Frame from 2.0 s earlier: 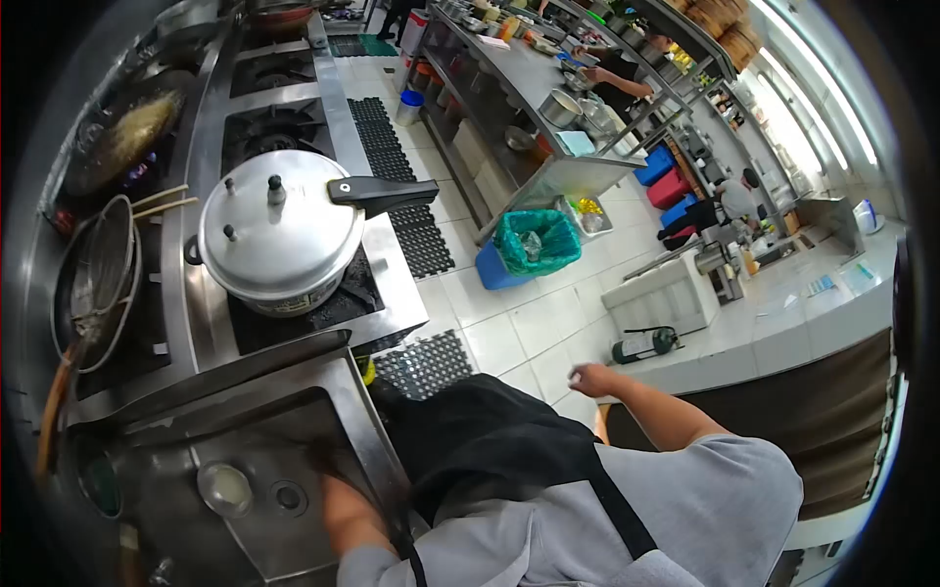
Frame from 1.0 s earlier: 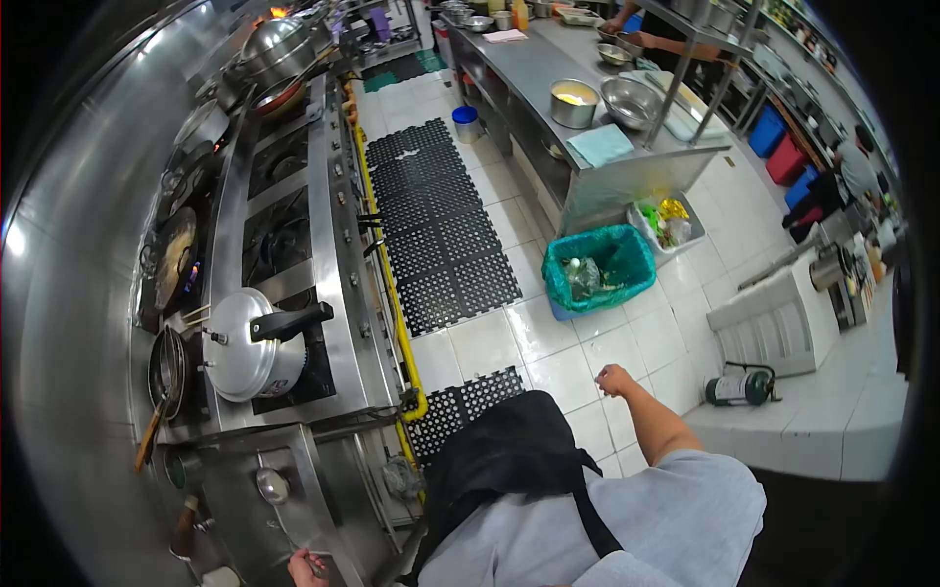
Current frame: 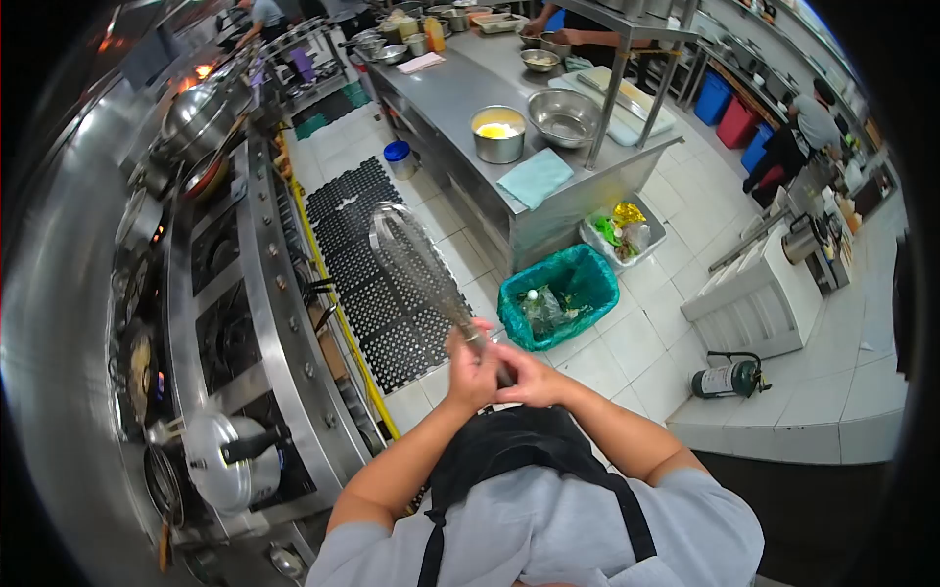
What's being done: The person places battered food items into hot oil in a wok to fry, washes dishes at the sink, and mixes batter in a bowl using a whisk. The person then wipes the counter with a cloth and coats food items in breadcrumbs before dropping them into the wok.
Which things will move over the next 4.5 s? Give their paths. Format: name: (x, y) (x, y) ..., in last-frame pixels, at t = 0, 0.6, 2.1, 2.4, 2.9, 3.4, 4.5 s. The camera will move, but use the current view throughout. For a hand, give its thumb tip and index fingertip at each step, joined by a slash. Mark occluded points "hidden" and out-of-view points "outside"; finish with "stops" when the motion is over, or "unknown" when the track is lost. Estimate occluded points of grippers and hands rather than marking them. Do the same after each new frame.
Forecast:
metal wire whisk: (433, 286) (618, 266) outside outside outside outside outside
deep metal batter bowl: (498, 134) (497, 131) (410, 537) outside outside outside outside
left hand: (491, 339)/(489, 331) (489, 127)/(484, 144) (425, 559)/(427, 553) outside outside outside outside
right hand: (491, 390)/(478, 358) (635, 307)/(625, 296) outside outside outside outside outside

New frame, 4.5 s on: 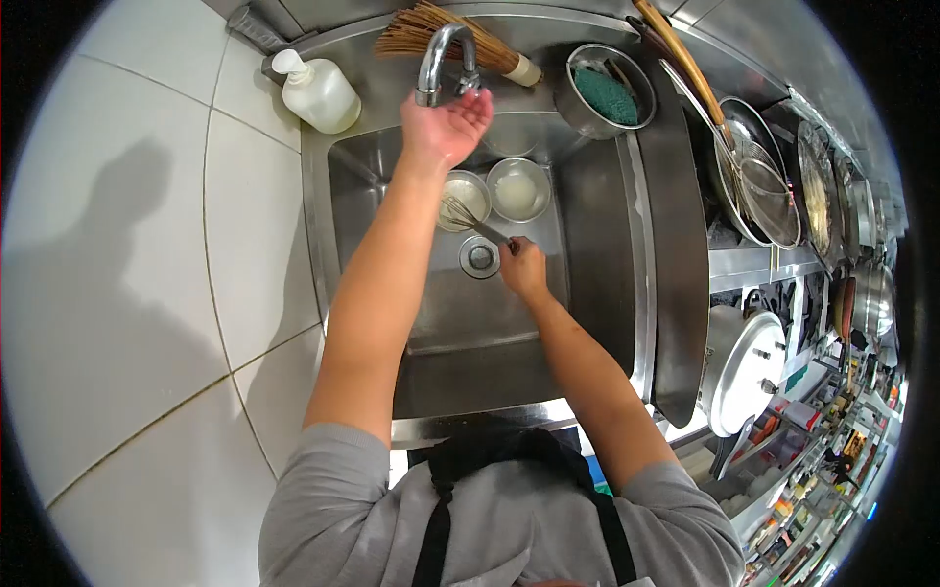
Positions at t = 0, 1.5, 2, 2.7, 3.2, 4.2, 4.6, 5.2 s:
metal wire whisk: (480, 227) (466, 245) (473, 309) (531, 404) (534, 403) (511, 414) (509, 375) (472, 285)
deep metal batter bowl: (460, 201) (429, 223) (428, 273) (487, 316) (481, 319) (475, 312) (485, 313) (432, 232)
left hand: (428, 77)/(475, 85) (419, 260)/(419, 247) (414, 307)/(415, 298) (465, 353)/(464, 341) (462, 353)/(461, 343) (458, 343)/(459, 336) (462, 344)/(459, 336) (419, 268)/(423, 258)
right hand: (503, 240)/(509, 240) (490, 136)/(502, 170) (500, 201)/(521, 243) (569, 330)/(585, 366) (560, 334)/(574, 370) (536, 359)/(550, 386) (534, 302)/(547, 338) (507, 203)/(527, 243)

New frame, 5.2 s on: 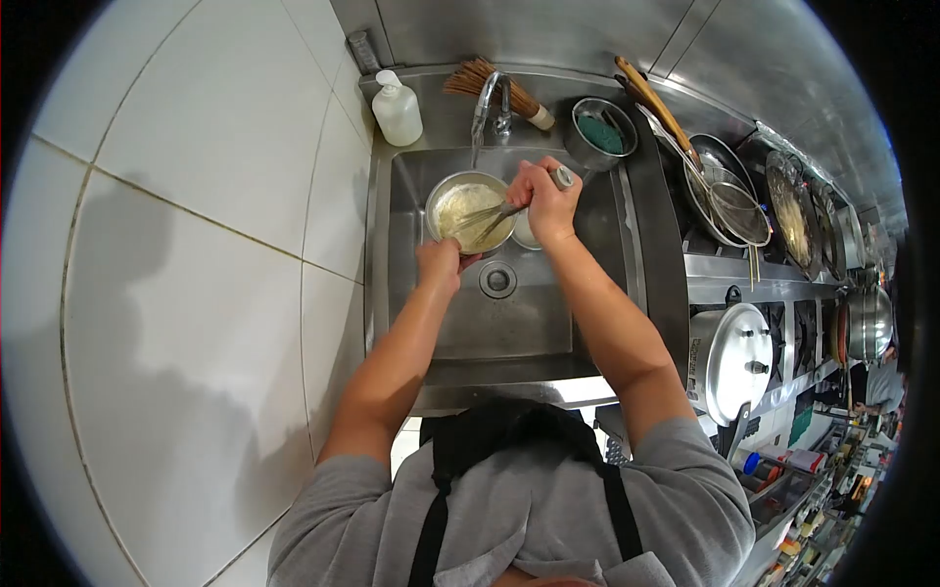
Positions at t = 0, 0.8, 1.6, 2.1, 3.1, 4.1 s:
metal wire whisk: (502, 210) (535, 271) (522, 195) (516, 207) (528, 277) (520, 286)
deep metal batter bowl: (470, 213) (507, 267) (484, 219) (487, 226) (519, 291) (511, 293)
left hand: (458, 236)/(460, 233) (484, 293)/(485, 287) (467, 244)/(467, 241) (467, 249)/(468, 244) (499, 311)/(496, 307) (491, 311)/(492, 307)
right hand: (526, 158)/(537, 182) (574, 207)/(582, 235) (550, 140)/(558, 166) (539, 146)/(550, 173) (525, 203)/(539, 229) (500, 223)/(516, 243)

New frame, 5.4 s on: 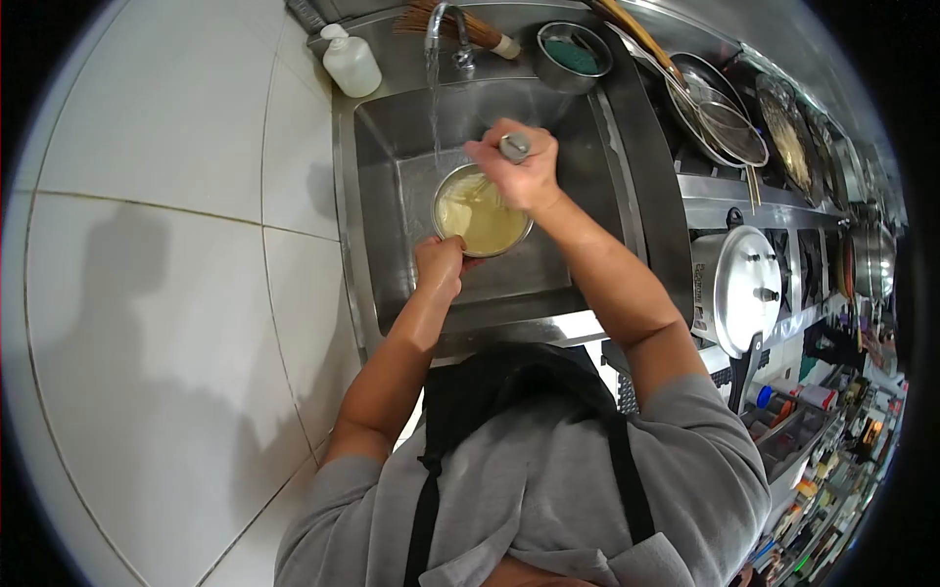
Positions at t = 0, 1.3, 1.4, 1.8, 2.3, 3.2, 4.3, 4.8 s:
metal wire whisk: (486, 182) (497, 167) (471, 172) (464, 160) (491, 147) (541, 187) (536, 199) (524, 232)
deep metal batter bowl: (482, 210) (457, 185) (454, 179) (432, 156) (462, 170) (495, 209) (497, 214) (494, 232)
left hand: (464, 236)/(463, 232) (439, 214)/(441, 212) (447, 209)/(446, 208) (421, 183)/(425, 182) (445, 197)/(447, 195) (473, 233)/(472, 228) (473, 233)/(473, 229) (473, 242)/(474, 240)
right hand: (476, 138)/(487, 153) (485, 110)/(499, 124) (441, 149)/(460, 156) (483, 115)/(490, 129) (506, 88)/(516, 111) (570, 114)/(580, 142) (551, 134)/(559, 155) (561, 207)/(553, 210)

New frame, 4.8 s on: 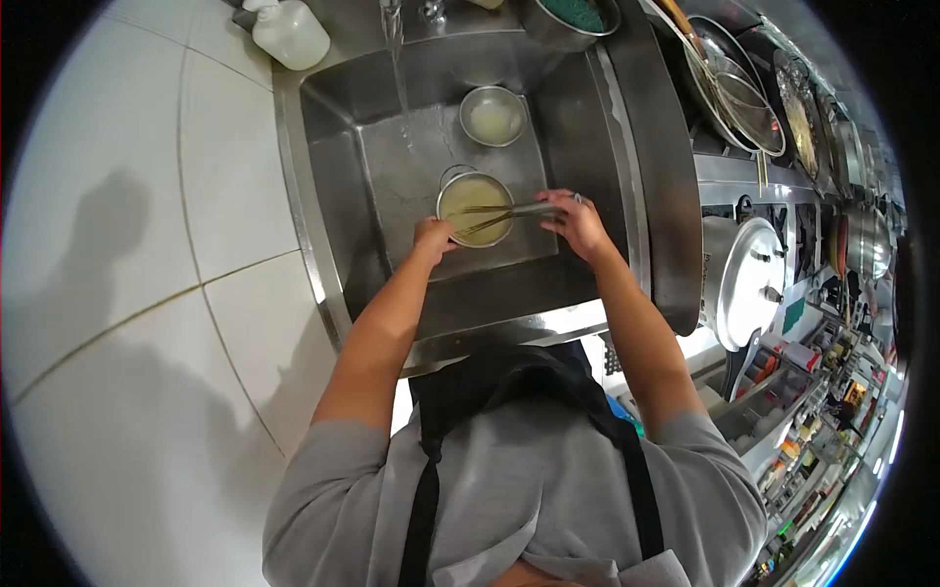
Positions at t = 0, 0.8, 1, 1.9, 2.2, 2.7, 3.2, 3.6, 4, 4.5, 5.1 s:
metal wire whisk: (511, 211) (547, 253) (547, 253) (547, 253) (547, 253) (547, 253) (547, 253) (547, 253) (533, 241) (531, 246) (538, 241)
deep metal batter bowl: (476, 210) (521, 242) stops
left hand: (452, 222)/(452, 218) (451, 152)/(451, 152) (415, 77)/(416, 78) (429, 4)/outside (436, 5)/(437, 9) (442, 8)/(442, 10) (446, 9)/(440, 5) (451, 19)/(442, 10) (506, 243)/(489, 239) (456, 30)/(420, 1) (501, 227)/(494, 215)
right hand: (557, 191)/(546, 192) (550, 278)/(559, 266) (573, 302)/(576, 294) (565, 450)/(559, 448) (601, 416)/(596, 417) (593, 423)/(589, 433) (594, 414)/(590, 421) (611, 332)/(615, 335) (561, 258)/(560, 249) (564, 264)/(561, 256) (567, 255)/(562, 245)

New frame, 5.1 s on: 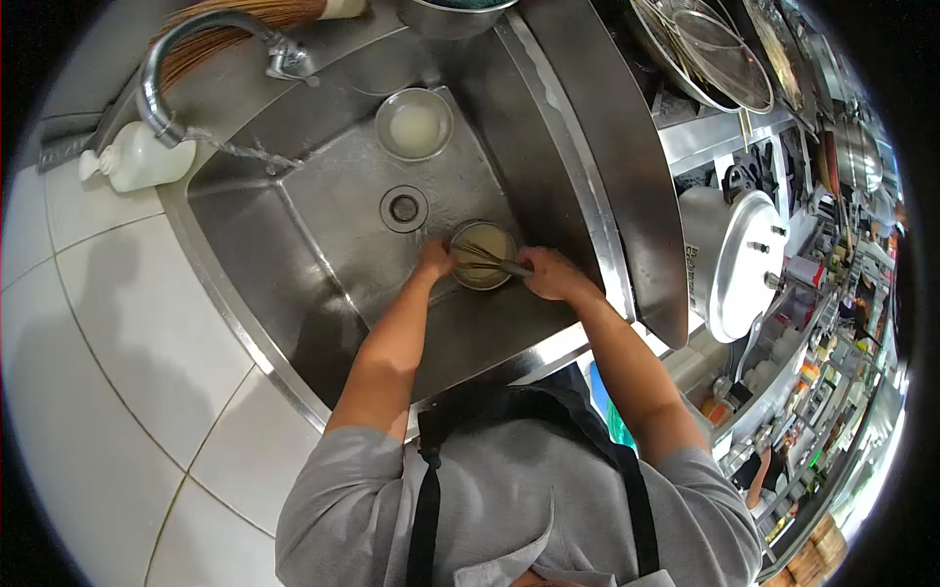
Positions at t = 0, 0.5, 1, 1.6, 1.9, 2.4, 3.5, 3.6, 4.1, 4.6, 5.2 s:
metal wire whisk: (496, 263) (502, 275) (534, 492) (545, 479) (534, 504) (517, 513) (537, 486) (557, 474) (559, 473) (558, 461) (548, 458)
deep metal batter bowl: (482, 255) (471, 255) (457, 374) (472, 392) (479, 443) (481, 428) (487, 418) stops
left hand: (456, 249)/(445, 235) (436, 271)/(440, 268) (422, 403)/(428, 386) (450, 421)/(442, 407) (454, 444)/(410, 438) (450, 429)/(421, 409) (451, 429)/(420, 404) (450, 430)/(420, 406) (451, 427)/(427, 400) stops
right hand: (531, 274)/(524, 261) (523, 214)/(532, 240) (584, 479)/(609, 471) (537, 478)/(565, 476) (544, 509)/(562, 509) (524, 525)/(532, 522) (559, 489)/(561, 482) (568, 481)/(573, 478) (586, 473)/(588, 472) (590, 452)/(590, 452) (584, 447)/(584, 446)

